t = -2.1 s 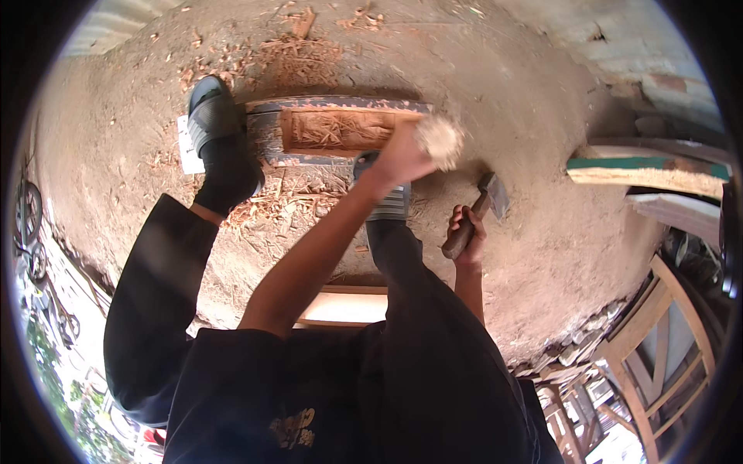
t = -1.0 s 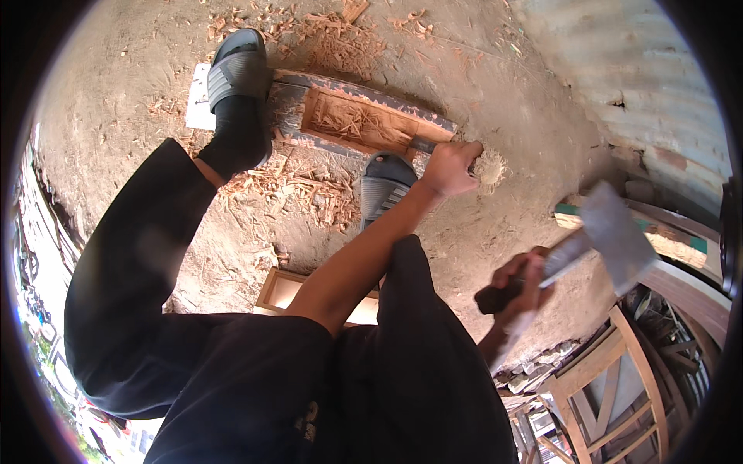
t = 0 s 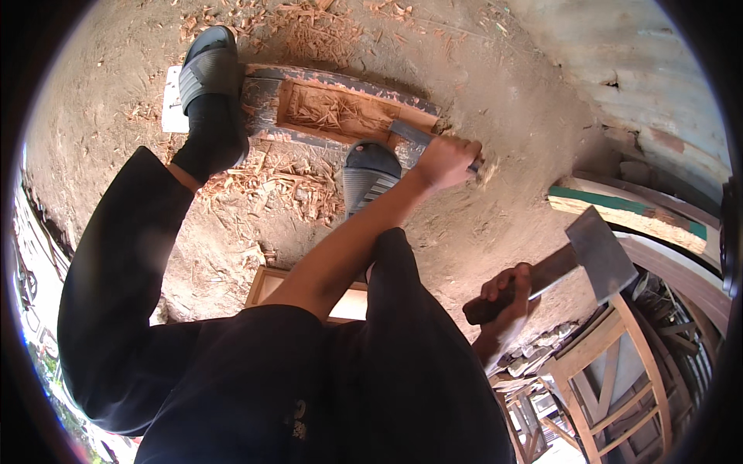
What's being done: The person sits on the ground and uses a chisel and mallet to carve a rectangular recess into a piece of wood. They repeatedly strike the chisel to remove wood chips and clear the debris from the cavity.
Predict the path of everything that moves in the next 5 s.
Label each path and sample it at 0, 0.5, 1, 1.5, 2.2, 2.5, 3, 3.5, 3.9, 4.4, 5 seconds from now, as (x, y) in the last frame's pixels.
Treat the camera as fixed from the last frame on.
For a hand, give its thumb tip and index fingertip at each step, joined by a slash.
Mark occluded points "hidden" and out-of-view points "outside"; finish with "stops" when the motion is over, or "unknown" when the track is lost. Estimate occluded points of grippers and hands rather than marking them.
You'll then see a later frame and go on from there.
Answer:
chisel with frayed wooden handle: (437, 147) (357, 99) (329, 95) (298, 72) (331, 99) (329, 69) (446, 106) (467, 142) (438, 151) (438, 137) (433, 129)
hatchet with wooden handle: (557, 266) (513, 264) (444, 233) (440, 238) (434, 235) (448, 227) (445, 234) (441, 241) (439, 247) (442, 244) (553, 230)
wooden beam with rectangular recess: (330, 110) (330, 110) (345, 103) (324, 93) (338, 108) (342, 112) (332, 111) stops
left hand: (473, 164)/(468, 154) (392, 103)/(382, 88) (361, 120)/(332, 87) (315, 76)/(300, 63) (367, 100)/(351, 85) (359, 67)/(336, 61) (476, 114)/(479, 100) (470, 150)/(483, 128) (457, 176)/(470, 159) (463, 156)/(464, 146) (467, 149)/(467, 140)
right hand: (524, 267)/(516, 269) (492, 265)/(485, 271) (425, 247)/(421, 254) (421, 252)/(417, 255) (416, 234)/(414, 226) (401, 191)/(399, 186) (413, 149)/(409, 150) (428, 190)/(425, 194) (425, 259)/(424, 266) (429, 256)/(427, 263) (554, 221)/(537, 222)

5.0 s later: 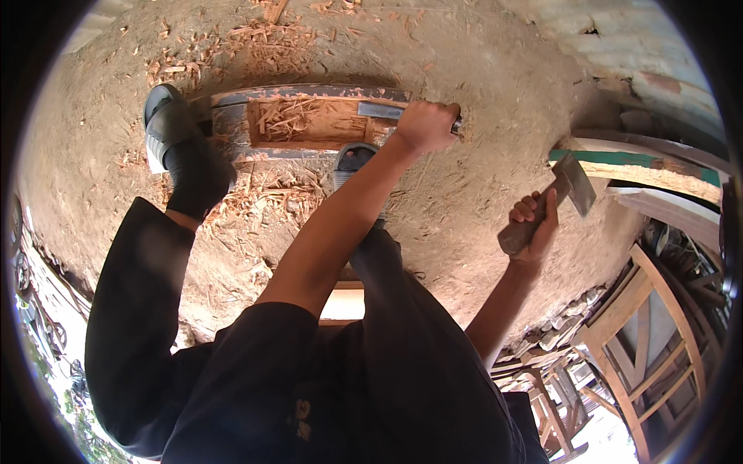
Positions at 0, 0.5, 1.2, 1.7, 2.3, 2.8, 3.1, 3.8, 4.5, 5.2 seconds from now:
chisel with frayed wooden handle: (409, 116) (409, 116) (409, 117) (406, 116) (403, 113) (402, 115) (384, 110) (441, 113) (413, 118) (403, 117)
hatchet with wooden handle: (553, 200) (530, 197) (558, 197) (544, 190) (528, 185) (515, 185) (464, 164) (511, 216) (497, 205) (512, 184)
left hand: (448, 129)/(446, 120) (446, 130)/(444, 122) (447, 132)/(450, 118) (448, 124)/(448, 114) (444, 121)/(446, 113) (444, 123)/(444, 115) (443, 125)/(439, 110) (483, 120)/(476, 106) (456, 135)/(446, 116) (450, 136)/(440, 117)
right hand: (552, 189)/(534, 194) (535, 182)/(520, 188) (555, 186)/(545, 194) (549, 180)/(534, 184) (533, 173)/(522, 181) (517, 180)/(504, 185) (467, 169)/(458, 179) (515, 212)/(504, 216) (504, 202)/(486, 209) (517, 184)/(496, 189)

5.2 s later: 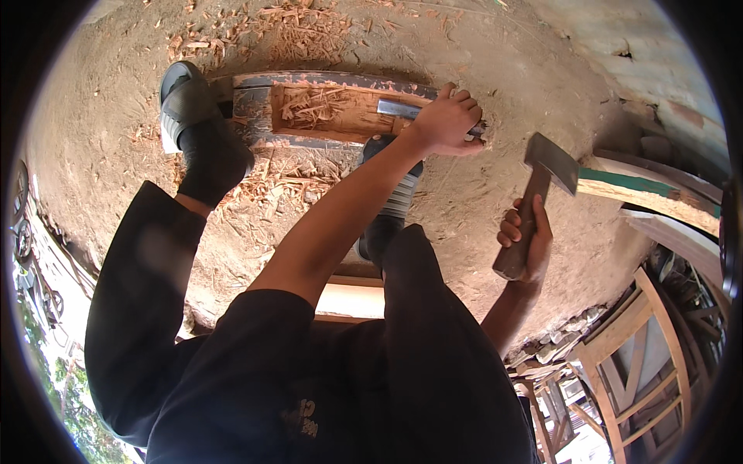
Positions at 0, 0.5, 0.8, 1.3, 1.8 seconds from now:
hatchet with wooden handle: (535, 197) (542, 214) (520, 194) (512, 195) (522, 221)
right hand: (540, 197)/(519, 201) (549, 216)/(529, 219) (519, 192)/(501, 200) (507, 197)/(493, 208) (525, 220)/(507, 225)

